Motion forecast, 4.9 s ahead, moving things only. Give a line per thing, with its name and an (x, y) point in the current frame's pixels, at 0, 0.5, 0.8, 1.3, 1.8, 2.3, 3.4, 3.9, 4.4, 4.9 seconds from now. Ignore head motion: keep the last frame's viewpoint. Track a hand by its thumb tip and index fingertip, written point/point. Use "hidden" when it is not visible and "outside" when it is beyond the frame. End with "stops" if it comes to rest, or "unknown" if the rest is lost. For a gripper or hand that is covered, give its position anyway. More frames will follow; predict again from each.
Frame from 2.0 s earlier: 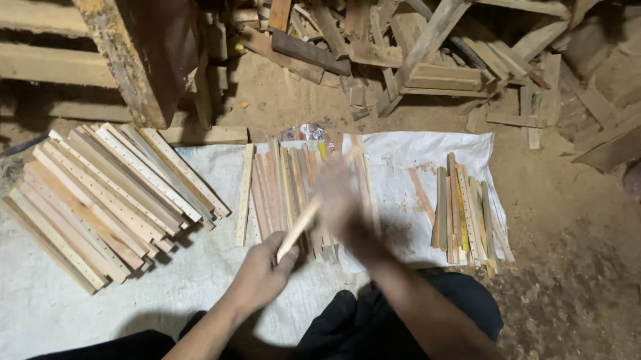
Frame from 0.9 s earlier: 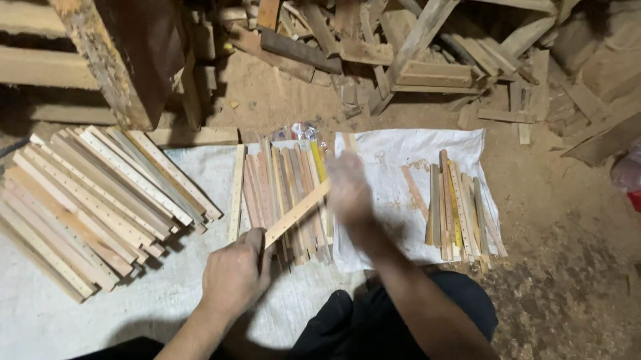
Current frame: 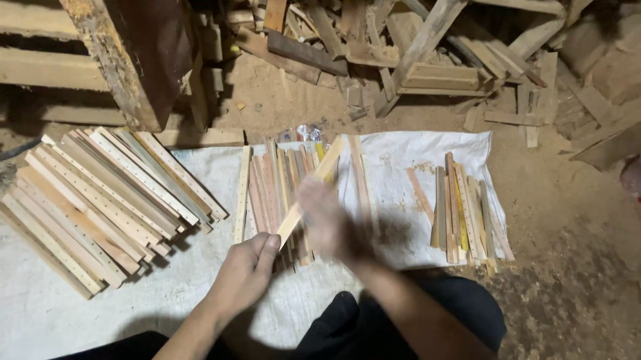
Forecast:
piece of sandpaper: (312, 195) (356, 155) (313, 200) (333, 176) (309, 203) (379, 145) (302, 207) (266, 227) (169, 196) (212, 191)
pale drilled wooden slat: (298, 208) (297, 229) (289, 230) (239, 177) (224, 214) (277, 205) (286, 220) (235, 204) (122, 173) (138, 178)
left hand: (275, 242)/(275, 265) (278, 239)/(293, 274) (271, 236)/(286, 268) (259, 221)/(274, 222) (260, 220)/(272, 243) (264, 248)/(254, 256) (265, 243)/(254, 242) (248, 242)/(253, 240) (166, 212)/(156, 210) (200, 200)/(199, 199)
right hand: (308, 199)/(298, 189) (345, 161)/(350, 138) (307, 207)/(302, 194) (325, 181)/(320, 173) (304, 192)/(303, 199) (368, 142)/(363, 139) (297, 206)/(293, 202) (256, 229)/(269, 248) (171, 216)/(177, 212) (206, 192)/(216, 209)

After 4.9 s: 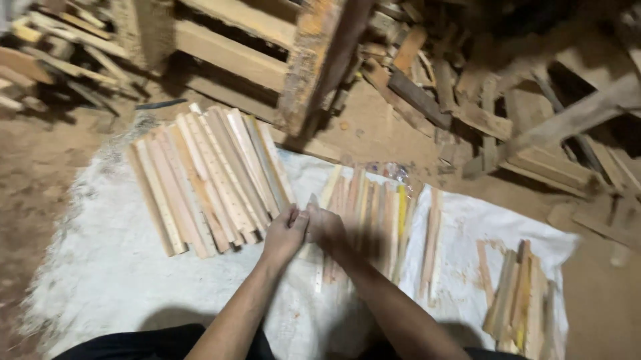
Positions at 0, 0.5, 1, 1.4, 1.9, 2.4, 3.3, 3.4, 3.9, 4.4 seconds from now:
piece of sandpaper: (311, 207) (405, 265) (419, 260) (417, 257) (416, 252) (403, 261) (461, 255) (477, 250) (447, 258) (483, 244)
pinkish-brown wooden slat: hidden hidden (377, 230) (373, 225) (405, 240) (409, 239) (400, 264) (402, 271) (414, 268) (417, 266)
left hand: (308, 215)/(301, 211) (376, 261)/(369, 254) (381, 276)/(371, 270) (374, 274)/(361, 274) (400, 278)/(395, 269) (377, 279)/(369, 266) (373, 285)/(363, 285) (377, 288)/(366, 286) (386, 287)/(379, 305) (384, 284)/(380, 306)
right hand: (309, 207)/(307, 223) (404, 262)/(403, 279) (418, 258)/(415, 265) (419, 256)/(414, 264) (425, 249)/(416, 254) (407, 269)/(395, 251) (459, 249)/(449, 254) (470, 249)/(470, 233) (438, 261)/(432, 255) (466, 241)/(461, 237)

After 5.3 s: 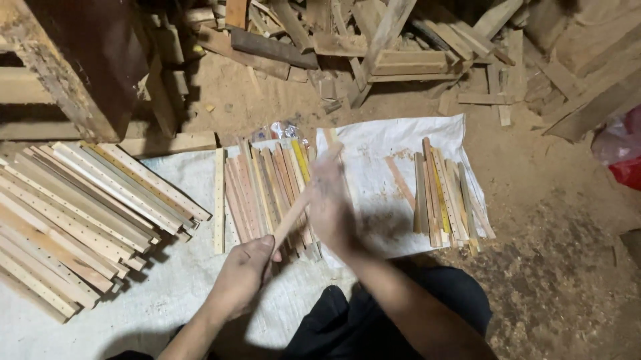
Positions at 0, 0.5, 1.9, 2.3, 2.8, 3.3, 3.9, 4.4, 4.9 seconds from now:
piece of sandpaper: (325, 172) (281, 215) (335, 165) (315, 184) (367, 157) (319, 187) (276, 214) (295, 200) (274, 234)
pinkish-brown wooden slat: (294, 212) (292, 195) (297, 220) (287, 212) (289, 207) (248, 208) (272, 244) stops
left hand: (268, 241)/(279, 264) (265, 238)/(271, 263) (266, 245)/(286, 259) (261, 238)/(276, 253) (264, 237)/(282, 250) (216, 216)/(252, 200) (270, 241)/(283, 255) (271, 262)/(272, 253) (272, 265)/(278, 263)
right hand: (317, 185)/(318, 161) (277, 235)/(276, 208) (327, 173)/(332, 149) (301, 198)/(297, 181) (362, 161)/(362, 140) (329, 178)/(321, 186) (282, 221)/(280, 191) (289, 207)/(280, 201) (275, 238)/(265, 224)

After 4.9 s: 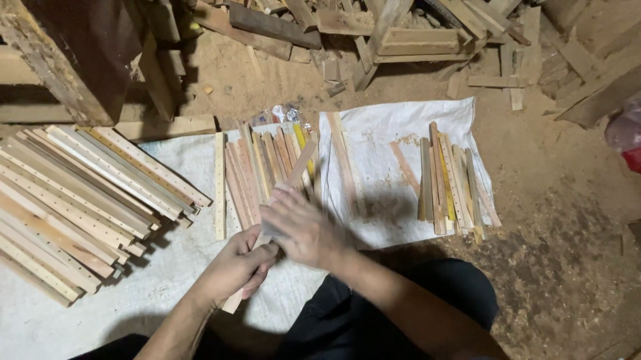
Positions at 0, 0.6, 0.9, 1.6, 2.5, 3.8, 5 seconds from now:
piece of sandpaper: (275, 218) (325, 162) (313, 173) (330, 160) (281, 206) (330, 150) (243, 222)
pinkish-brown wooden slat: (271, 224) (281, 222) (275, 221) (282, 215) (277, 214) (286, 214) (206, 202)
left hand: (274, 249)/(280, 248) (270, 252)/(277, 231) (264, 255)/(271, 249) (266, 255)/(270, 254) (258, 237)/(250, 245) (263, 222)/(280, 252) (225, 225)/(222, 228)
right hand: (277, 222)/(266, 208) (309, 172)/(305, 164) (302, 184)/(295, 184) (316, 172)/(314, 156) (296, 204)/(281, 194) (324, 168)/(317, 149) (237, 225)/(249, 243)

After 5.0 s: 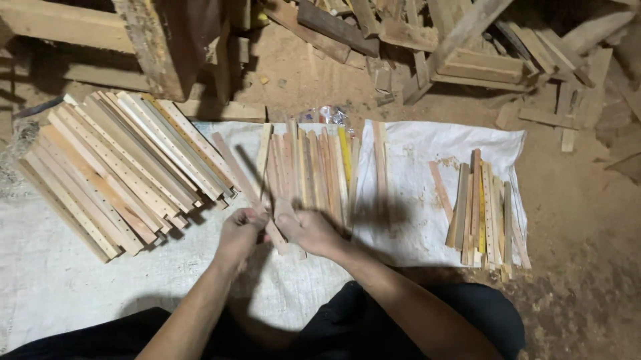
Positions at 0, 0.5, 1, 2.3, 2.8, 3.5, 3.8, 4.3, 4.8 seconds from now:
piece of sandpaper: (286, 217) (228, 173) (314, 197) (355, 203) (356, 200) (372, 192) (360, 184) (401, 185) (418, 165)
pinkish-brown wooden slat: (250, 192) (198, 151) (223, 152) stops
yellowish drilled wooden slat: hidden hidden (308, 171) (308, 171) (320, 180) (352, 173) (381, 163) (378, 191) (382, 199)
left hand: (265, 216)/(261, 219) (224, 180)/(213, 181) (306, 196)/(303, 195) (322, 227)/(305, 221) (337, 232)/(326, 232) (351, 222)/(350, 213) (345, 216)/(349, 211) (341, 226)/(343, 214) (340, 214)/(352, 229)
right hand: (281, 219)/(288, 238) (226, 178)/(229, 190) (314, 181)/(316, 193) (354, 196)/(353, 210) (360, 190)/(357, 205) (374, 184)/(369, 193) (372, 173)/(367, 181) (392, 184)/(383, 173) (400, 170)/(400, 154)

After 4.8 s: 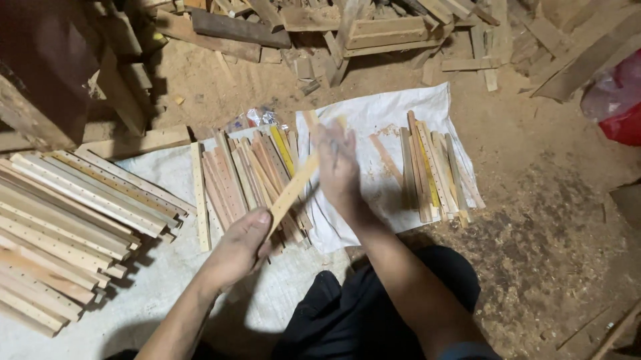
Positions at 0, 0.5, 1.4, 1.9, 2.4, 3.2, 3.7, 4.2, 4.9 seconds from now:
piece of sandpaper: (330, 143) (344, 138) (320, 158) (366, 133) (298, 175) (298, 166) (325, 146) (306, 171) (328, 152)
yellowish drilled wooden slat: (294, 188) (295, 194) (289, 203) (278, 177) (235, 251) (273, 203) (283, 201) (278, 198) (280, 192)
left hand: (262, 213)/(280, 224) (265, 221)/(281, 235) (273, 231)/(271, 255) (266, 215)/(275, 224) (277, 214)/(275, 195) (262, 219)/(274, 234) (273, 239)/(270, 238) (261, 231)/(262, 225) (255, 231)/(247, 224)
right hand: (315, 153)/(311, 136) (331, 142)/(330, 123) (309, 166)/(310, 153) (354, 134)/(352, 127) (299, 161)/(294, 160) (281, 177)/(279, 161) (306, 156)/(302, 143) (297, 174)/(285, 163) (311, 156)/(305, 148)

